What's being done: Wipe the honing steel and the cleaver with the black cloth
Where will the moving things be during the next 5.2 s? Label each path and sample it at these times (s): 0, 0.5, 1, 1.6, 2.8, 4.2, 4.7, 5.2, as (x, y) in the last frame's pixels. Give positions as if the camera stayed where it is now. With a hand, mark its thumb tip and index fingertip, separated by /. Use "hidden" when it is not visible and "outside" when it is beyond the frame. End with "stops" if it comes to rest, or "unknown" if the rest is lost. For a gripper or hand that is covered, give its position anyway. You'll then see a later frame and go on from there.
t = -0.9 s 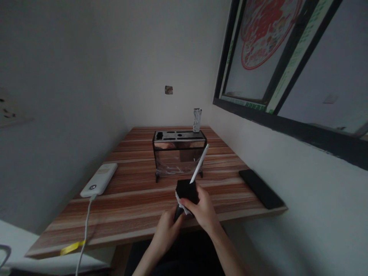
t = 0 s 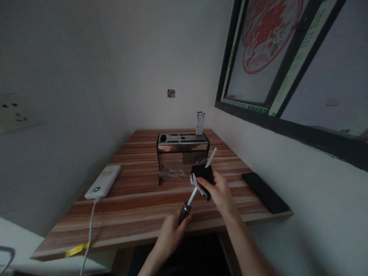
honing steel with black handle: (192, 197) (195, 197) (195, 197) (196, 178) (189, 198) (190, 197) (194, 183) (197, 183)
black cloth with white trim: (201, 178) (216, 160) (218, 158) (192, 190) (199, 179) (200, 176) (188, 196) (192, 196)
right hand: (197, 178)/(198, 174) (212, 158)/(213, 156) (217, 154)/(216, 154) (186, 195)/(188, 185) (194, 179)/(195, 174) (197, 175)/(197, 174) (182, 203)/(185, 188) (186, 198)/(189, 189)

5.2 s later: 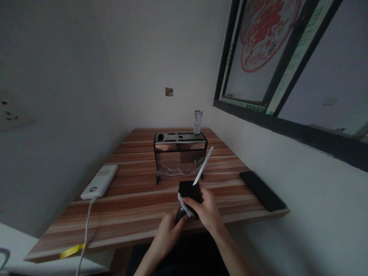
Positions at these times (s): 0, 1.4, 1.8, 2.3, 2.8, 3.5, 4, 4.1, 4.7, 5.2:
honing steel with black handle: (195, 182) (193, 196) (194, 176) (193, 184) (190, 199) (195, 197) (193, 197) (194, 197) (172, 164) (159, 104)
black cloth with white trim: (189, 195) (213, 162) (189, 189) (187, 196) (198, 185) (222, 157) (241, 154) (232, 161) (200, 191) (200, 195)
left hand: (187, 214)/(189, 219) (187, 217)/(185, 226) (186, 214)/(187, 220) (185, 215)/(187, 221) (188, 214)/(187, 222) (190, 217)/(187, 225) (188, 217)/(187, 223) (188, 217)/(187, 223) (167, 188)/(164, 185) (133, 108)/(129, 106)
right hand: (183, 198)/(186, 188) (212, 160)/(210, 160) (184, 192)/(186, 184) (182, 199)/(183, 189) (194, 186)/(194, 182) (220, 155)/(219, 153) (248, 148)/(244, 146) (239, 156)/(234, 154) (205, 183)/(202, 176) (211, 180)/(202, 179)

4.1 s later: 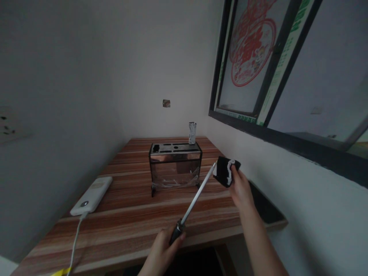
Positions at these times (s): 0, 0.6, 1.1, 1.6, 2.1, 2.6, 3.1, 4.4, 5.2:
honing steel with black handle: (189, 210) (167, 176) (154, 118) (152, 91) (168, 106) (172, 111) (172, 111) (176, 144) (175, 149)
black cloth with white trim: (225, 171) (195, 204) (196, 207) (194, 207) (194, 210) stops
left hand: (183, 233)/(182, 239) (160, 202)/(158, 197) (129, 122)/(126, 120) (137, 60)/(131, 62) (166, 68)/(162, 72) (173, 78)/(168, 83) (173, 78)/(168, 84) (177, 128)/(174, 133) (177, 139)/(175, 142)
right hand: (232, 166)/(228, 163) (200, 194)/(198, 187) (206, 191)/(198, 190) (202, 199)/(196, 189) (201, 189)/(199, 185) (200, 166)/(203, 161) (200, 167)/(202, 164) (200, 167)/(202, 169) (200, 168)/(202, 170)

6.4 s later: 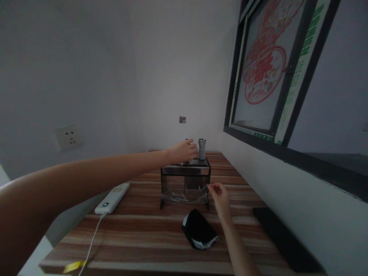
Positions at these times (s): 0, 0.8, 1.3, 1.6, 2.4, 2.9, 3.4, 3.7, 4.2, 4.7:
black cloth with white trim: (199, 229) (199, 229) (199, 229) (199, 229) (199, 229) (199, 229) (199, 229) (200, 231) (197, 233) (165, 254)
cleaver with patterned handle: (202, 155) (202, 155) (202, 155) (202, 156) (199, 154) (206, 131) (203, 123) (244, 170) (222, 216) (201, 224)
left hand: (192, 155)/(192, 157) (199, 225)/(197, 225) (199, 234)/(198, 235) (198, 232)/(198, 234) (198, 231)/(198, 234) (198, 231)/(198, 234) (198, 231)/(198, 233) (198, 231)/(198, 233) (197, 267)/(207, 239) (155, 270)/(171, 252)
right hand: (209, 185)/(211, 188) (222, 169)/(220, 167) (205, 159)/(197, 161) (198, 157)/(196, 161) (199, 148)/(200, 153) (216, 114)/(217, 118) (225, 132)/(232, 131) (230, 194)/(230, 206) (222, 243)/(222, 266) (202, 254)/outside

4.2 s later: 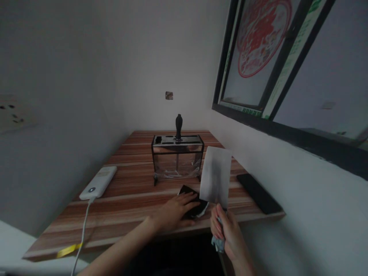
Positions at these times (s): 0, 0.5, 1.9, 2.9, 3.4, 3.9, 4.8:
black cloth with white trim: (193, 202) (165, 224) (181, 201) (163, 157) (173, 180) (182, 202) (155, 156)
cleaver with patterned handle: (216, 186) (195, 194) (176, 181) (177, 190) (181, 197) (176, 182) (174, 190)
left hand: (194, 227)/(201, 205) (156, 237)/(169, 221) (177, 221)/(195, 203) (168, 170)/(177, 157) (175, 195)/(186, 181) (180, 221)/(195, 206) (158, 166)/(161, 153)
right hand: (217, 207)/(216, 223) (200, 217)/(205, 234) (192, 210)/(191, 214) (185, 213)/(189, 218) (187, 212)/(191, 218) (186, 217)/(196, 225) (185, 216)/(189, 222)

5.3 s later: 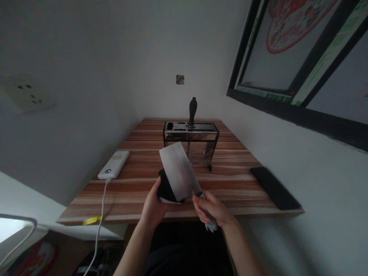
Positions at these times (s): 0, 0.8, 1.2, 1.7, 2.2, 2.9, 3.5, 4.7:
black cloth with white trim: (166, 189) (165, 192) (159, 191) (161, 192) (172, 191) (186, 190) (163, 170) (188, 193)
cleaver with patterned handle: (183, 178) (175, 180) (167, 178) (168, 177) (173, 174) (170, 170) (179, 187) (173, 173)
left hand: (164, 178)/(168, 173) (166, 188)/(167, 186) (160, 186)/(159, 183) (163, 188)/(162, 183) unknown
right hand: (194, 199)/(198, 207) (183, 202)/(190, 212) (184, 212)/(186, 204) (190, 198)/(194, 200) (192, 193)/(195, 196) (198, 196)/(194, 194) (193, 197)/(196, 201) (198, 198)/(195, 195)

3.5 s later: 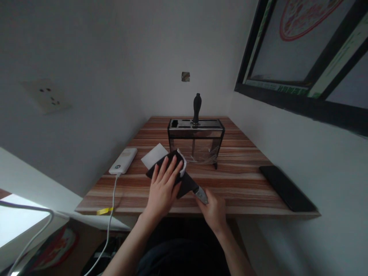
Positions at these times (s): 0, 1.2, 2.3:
black cloth with white trim: (167, 166) (192, 189) (162, 149)
cleaver with patterned handle: (183, 183) (178, 169) (181, 176)
left hand: (178, 180)/(182, 163) (195, 206)/(206, 191) (173, 159)/(174, 144)

